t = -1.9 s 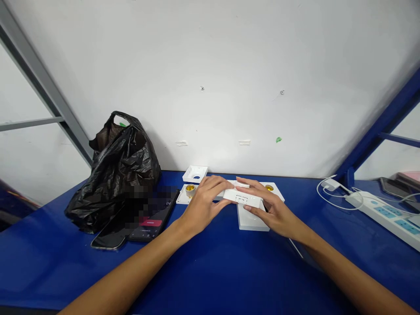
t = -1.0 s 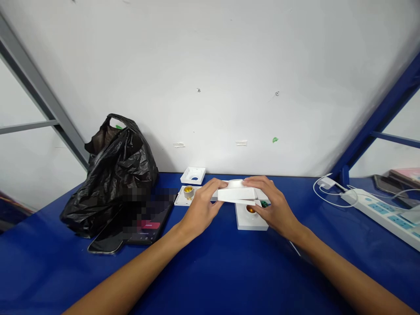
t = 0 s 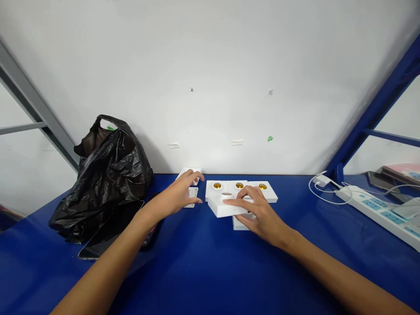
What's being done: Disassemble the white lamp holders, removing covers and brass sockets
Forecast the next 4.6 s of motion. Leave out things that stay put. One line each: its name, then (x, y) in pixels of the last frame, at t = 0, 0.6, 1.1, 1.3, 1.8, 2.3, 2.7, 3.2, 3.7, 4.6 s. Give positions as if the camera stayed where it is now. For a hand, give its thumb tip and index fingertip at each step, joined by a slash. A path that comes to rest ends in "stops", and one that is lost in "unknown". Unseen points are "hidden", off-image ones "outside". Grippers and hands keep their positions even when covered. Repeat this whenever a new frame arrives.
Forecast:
white lamp holder with brass socket: (226, 201) (217, 225) (216, 230) (217, 227) (222, 212) (221, 219) stops
white base plate with brass socket: (190, 198) (189, 193) (220, 202) (227, 196) (238, 187) (238, 193) (227, 201) (234, 192) (229, 202) (220, 198)
white square lamp holder cover: (189, 174) (189, 174) (189, 174) (189, 174) (189, 174) (191, 177) (207, 166) (234, 183) (247, 176) (234, 190)
left hand: (203, 200)/(205, 185) (194, 191)/(191, 188) (226, 197)/(223, 186) (218, 230)/(216, 196) (213, 226)/(220, 204) (187, 189)/(193, 184) (206, 176)/(201, 180) (236, 199)/(234, 193) (229, 223)/(226, 182) (230, 209)/(220, 177)
right hand: (238, 210)/(224, 201) (222, 245)/(209, 229) (237, 206)/(229, 207) (245, 196)/(236, 200) (248, 191)/(241, 193) (245, 195)/(237, 198) (241, 210)/(233, 211) (234, 204)/(247, 172) (249, 184)/(248, 173) (237, 195)/(236, 184)

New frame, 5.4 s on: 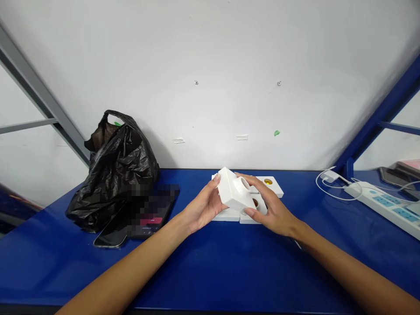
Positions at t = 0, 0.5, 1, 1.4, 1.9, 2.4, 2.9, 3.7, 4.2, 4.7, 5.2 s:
white base plate with brass socket: (231, 194) (230, 189) (228, 181) (236, 189) (235, 185) (237, 192) (236, 193) (217, 178) (205, 168) (216, 168) (200, 179)
white square lamp holder cover: (236, 191) (232, 185) (241, 182) (237, 185) (236, 181) (237, 187) (236, 188) (217, 174) (203, 166) (216, 168) (200, 176)
left hand: (222, 175)/(234, 177) (216, 171)/(226, 173) (223, 182)/(223, 166) (232, 196)/(234, 185) (234, 194)/(227, 173) (227, 195)/(234, 186) (225, 194)/(233, 186) (213, 181)/(214, 179) (205, 169)/(196, 171) (209, 168)/(212, 169) (188, 186)/(200, 180)
right hand: (241, 210)/(238, 177) (238, 209)/(239, 176) (249, 192)/(239, 176) (249, 191)/(237, 181) (249, 189)/(245, 179) (249, 190)/(241, 183) (252, 191)/(245, 184) (246, 191)/(242, 181) (250, 188)/(243, 183) (243, 196)/(240, 181) (244, 192)/(240, 184)

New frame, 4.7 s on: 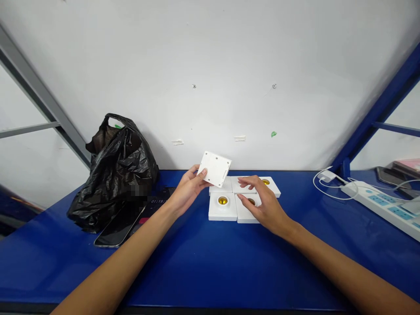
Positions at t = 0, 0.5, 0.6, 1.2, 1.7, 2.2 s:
white base plate with brass socket: (214, 169) (198, 179) (199, 181) (198, 188) stops
white square lamp holder cover: (214, 169) (198, 177) (199, 179) (198, 186) stops
left hand: (207, 169)/(211, 170) (187, 187)/(199, 180) (187, 189)/(198, 182) (206, 185)/(204, 184) (222, 191)/(216, 183) (222, 194)/(218, 186)
right hand: (240, 195)/(237, 181) (242, 192)/(237, 184) (243, 190)/(238, 185) (248, 185)/(245, 179) (250, 184)/(245, 179) (249, 184)/(242, 181)

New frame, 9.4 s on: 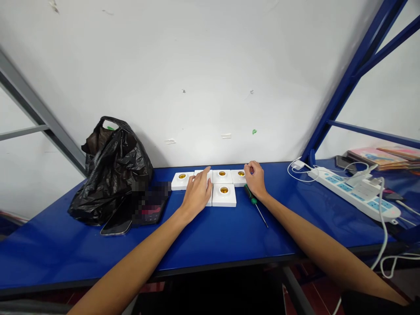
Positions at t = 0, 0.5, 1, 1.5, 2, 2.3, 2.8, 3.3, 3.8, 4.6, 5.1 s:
white lamp holder with brass socket: (205, 198) (205, 198) (205, 198) (205, 198) (205, 198) (205, 198) (205, 198) (196, 195) (178, 197) stops
white lamp holder with brass socket: (224, 194) (224, 194) (224, 194) (224, 194) (224, 194) (224, 194) (223, 197) (223, 198) (205, 195) (202, 195) (200, 192)
white lamp holder with brass socket: (240, 177) (240, 177) (240, 177) (240, 177) (240, 176) (240, 177) (242, 168) (239, 170) (231, 187) (226, 195) (228, 195)
left hand: (208, 179)/(212, 170) (214, 184)/(217, 179) (214, 185)/(223, 177) (223, 194)/(224, 190) (222, 193)/(227, 190) (225, 194)/(225, 193) (225, 197)/(228, 195) (225, 199)/(227, 196) (206, 196)/(207, 193) (211, 190)/(206, 193) (231, 205)/(229, 187)
right hand: (240, 164)/(243, 158) (240, 165)/(242, 170) (237, 166)/(245, 177) (236, 171)/(238, 180) (237, 175)/(233, 173) (238, 175)/(234, 173) (241, 167)/(238, 166) (237, 169)/(236, 167) (228, 185)/(228, 183) (238, 178)/(238, 179) (238, 186)/(240, 181)

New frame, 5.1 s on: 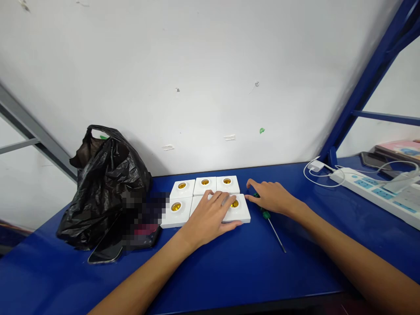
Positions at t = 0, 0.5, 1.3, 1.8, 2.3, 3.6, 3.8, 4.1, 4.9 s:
white lamp holder with brass socket: (236, 208) (236, 217) (239, 214) (235, 208) (239, 217) (245, 230) (246, 233) (246, 241) (242, 240)
left hand: (241, 222)/(237, 199) (243, 238)/(239, 205) (243, 235)/(239, 195) (239, 225)/(230, 192) (247, 236)/(239, 199) (248, 254)/(251, 212) (255, 265)/(251, 211) (255, 281)/(256, 220) (249, 271)/(253, 220)
right hand: (247, 196)/(249, 189) (245, 198)/(247, 193) (247, 201)/(245, 197) (244, 202)/(245, 201) (240, 185)/(242, 189) (242, 189)/(242, 193) stops

